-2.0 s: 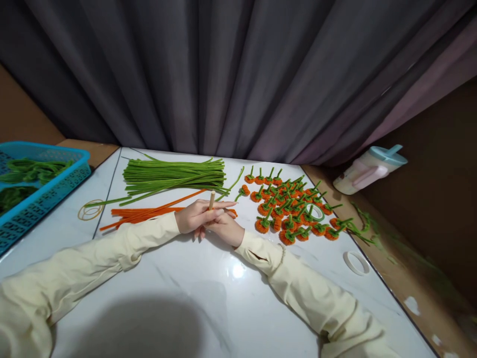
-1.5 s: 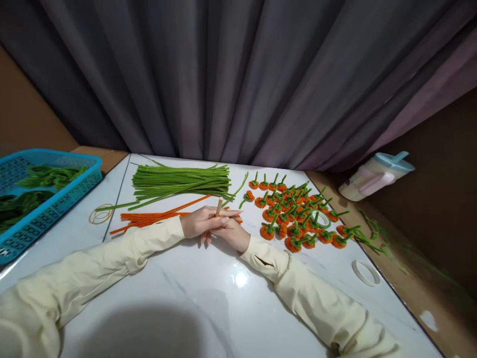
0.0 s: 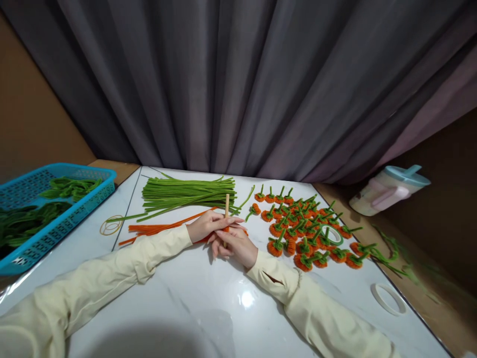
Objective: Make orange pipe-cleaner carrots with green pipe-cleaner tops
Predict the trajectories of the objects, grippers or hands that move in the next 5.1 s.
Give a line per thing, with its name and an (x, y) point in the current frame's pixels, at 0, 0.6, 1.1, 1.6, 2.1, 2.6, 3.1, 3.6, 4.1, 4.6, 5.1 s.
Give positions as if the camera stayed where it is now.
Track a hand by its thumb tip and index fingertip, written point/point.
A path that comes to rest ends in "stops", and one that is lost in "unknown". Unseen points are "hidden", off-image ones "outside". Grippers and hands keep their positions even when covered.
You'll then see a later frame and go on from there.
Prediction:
wooden stick: (227, 225) (220, 224) (216, 217) (213, 212) (194, 211) (194, 234) (229, 285) (247, 352) outside (228, 345) outside
coiled orange pipe cleaner: (227, 228) (224, 223) (219, 211) (218, 204) (214, 199) (216, 202) (212, 194) (212, 196) (212, 198) (213, 202) (211, 205)
left hand: (232, 221)/(240, 223) (230, 209)/(237, 224) (223, 205)/(233, 207) (229, 215)/(233, 215) (225, 205)/(225, 208) (228, 211)/(227, 213) (219, 204)/(222, 201) (213, 212)/(221, 201) (214, 213)/(221, 201) (211, 204)/(222, 197) (216, 197)/(220, 201)
right hand: (217, 229)/(211, 242) (215, 230)/(213, 237) (217, 227)/(213, 231) (220, 224)/(210, 231) (219, 227)/(214, 239) (230, 248)/(227, 263) (252, 292)/(247, 303) (252, 306)/(242, 299) (251, 318)/(240, 307) (246, 316)/(242, 303) (243, 261)/(240, 260)

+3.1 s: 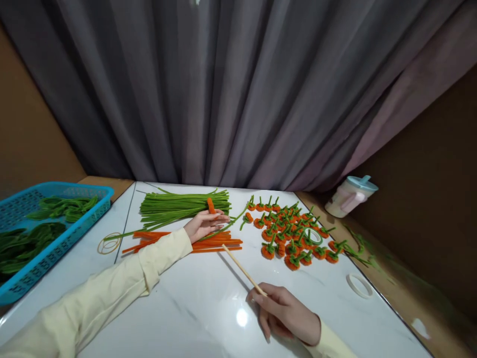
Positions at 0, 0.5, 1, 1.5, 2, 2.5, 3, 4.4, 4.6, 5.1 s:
wooden stick: (245, 271) (262, 313) (264, 326) (248, 314) (244, 357) (244, 357) (244, 357) hidden hidden hidden
coiled orange pipe cleaner: (211, 206) (211, 208) (211, 210) (212, 213) (210, 217) (200, 212) (195, 306) (234, 220) (234, 221) (229, 223)
green pipe cleaner: (233, 223) (233, 223) (233, 223) (233, 223) (233, 223) (233, 223) (219, 219) (278, 208) (282, 204) (265, 210)
left hand: (217, 215)/(220, 212) (213, 222)/(219, 212) (214, 224)/(220, 212) (211, 216)/(220, 208) (214, 209)/(219, 212) (210, 188)/(217, 199) (239, 328)/(240, 325) (258, 197)/(262, 227) (258, 196)/(261, 226) (253, 188)/(258, 222)
right hand: (254, 290)/(249, 303) (254, 303)/(245, 300) (254, 313)/(244, 306) (250, 313)/(245, 303) (244, 265)/(240, 264) (216, 235)/(207, 228) (212, 224)/(207, 225) (285, 204)/(276, 212) (290, 202)/(282, 208) (268, 207)/(261, 215)

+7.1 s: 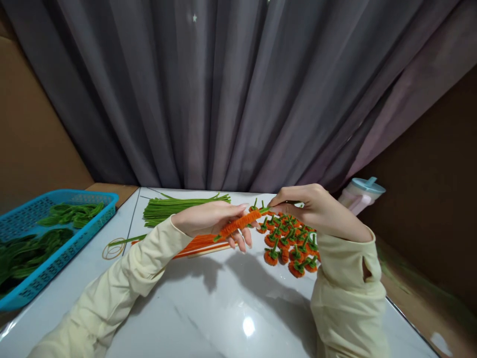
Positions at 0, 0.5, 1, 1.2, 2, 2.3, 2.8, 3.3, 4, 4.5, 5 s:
coiled orange pipe cleaner: (239, 224) (239, 238) (234, 231) (229, 223) (232, 220) (233, 220) (231, 214) (221, 254) (216, 257) (215, 250) (216, 252)
green pipe cleaner: (267, 210) (268, 214) (273, 205) (274, 196) (272, 201) (260, 208) (262, 201) (244, 276) (232, 270) (240, 254) (237, 256)
left hand: (251, 206)/(257, 230) (257, 229)/(251, 236) (256, 217)/(257, 230) (251, 209)/(247, 221) (252, 207)/(254, 223) (254, 207)/(254, 223) (249, 201)/(248, 214) (237, 242)/(229, 249) (236, 239)/(227, 247) (226, 234)/(216, 243) (223, 233)/(215, 243)
right hand: (276, 207)/(270, 212) (275, 211)/(270, 216) (273, 207)/(266, 211) (284, 195)/(274, 196) (276, 203)/(266, 200) (265, 204)/(259, 211) (271, 207)/(257, 204) (254, 296)/(233, 289) (220, 308)/(213, 300) (229, 280)/(229, 282) (227, 280)/(231, 289)

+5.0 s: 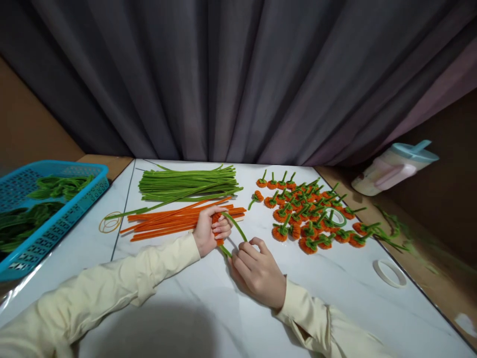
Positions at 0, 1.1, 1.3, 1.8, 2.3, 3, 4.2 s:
coiled orange pipe cleaner: (218, 229) (237, 219) (236, 218) (235, 215) (237, 218) (234, 218) (238, 221)
green pipe cleaner: (242, 234) (261, 222) (262, 222) (261, 220) (264, 220) stops
left hand: (226, 209)/(217, 219) (244, 220)/(243, 225) (243, 219)/(243, 222) (240, 214)/(241, 218) (244, 218)/(245, 222) (237, 208)/(238, 215) (241, 216)/(246, 228)
right hand: (231, 259)/(235, 267) (247, 246)/(244, 242) (248, 247)/(244, 244) (250, 248)/(245, 247) (250, 242)/(246, 240) (255, 242)/(247, 232) (250, 242)/(247, 237)

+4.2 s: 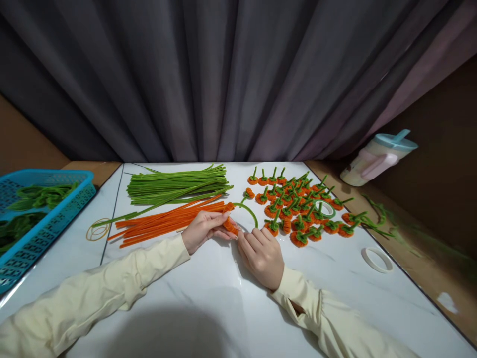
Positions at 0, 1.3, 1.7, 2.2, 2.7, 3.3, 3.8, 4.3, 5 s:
left hand: (230, 214)/(235, 225) (226, 213)/(234, 215) (228, 214)/(234, 218) (228, 210)/(232, 219) (228, 211)/(231, 220) (226, 208)/(227, 218) stops

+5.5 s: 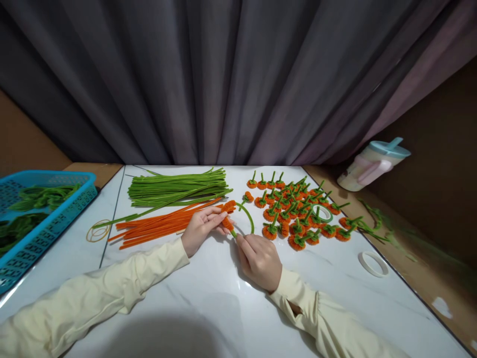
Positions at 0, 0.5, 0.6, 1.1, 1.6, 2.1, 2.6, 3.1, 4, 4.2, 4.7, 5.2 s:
coiled orange pipe cleaner: (226, 216) (226, 216) (226, 217) (228, 216) (228, 215) (228, 216) (228, 217) (228, 217) (230, 219) (230, 220) (222, 238) (226, 233)
green pipe cleaner: (251, 220) (251, 219) (250, 218) (252, 216) (249, 216) (249, 217) (246, 218) (246, 220) (249, 221) (249, 222) (226, 244) (229, 253)
left hand: (227, 215)/(226, 217) (228, 213)/(229, 219) (227, 214)/(230, 219) (228, 215)/(235, 217) (227, 214)/(234, 217) (228, 216)/(234, 217) (231, 216)/(231, 221) (232, 216)/(231, 222) (234, 221)/(231, 225) (233, 222)/(232, 226) (233, 228)/(232, 233) (237, 237)/(237, 237)

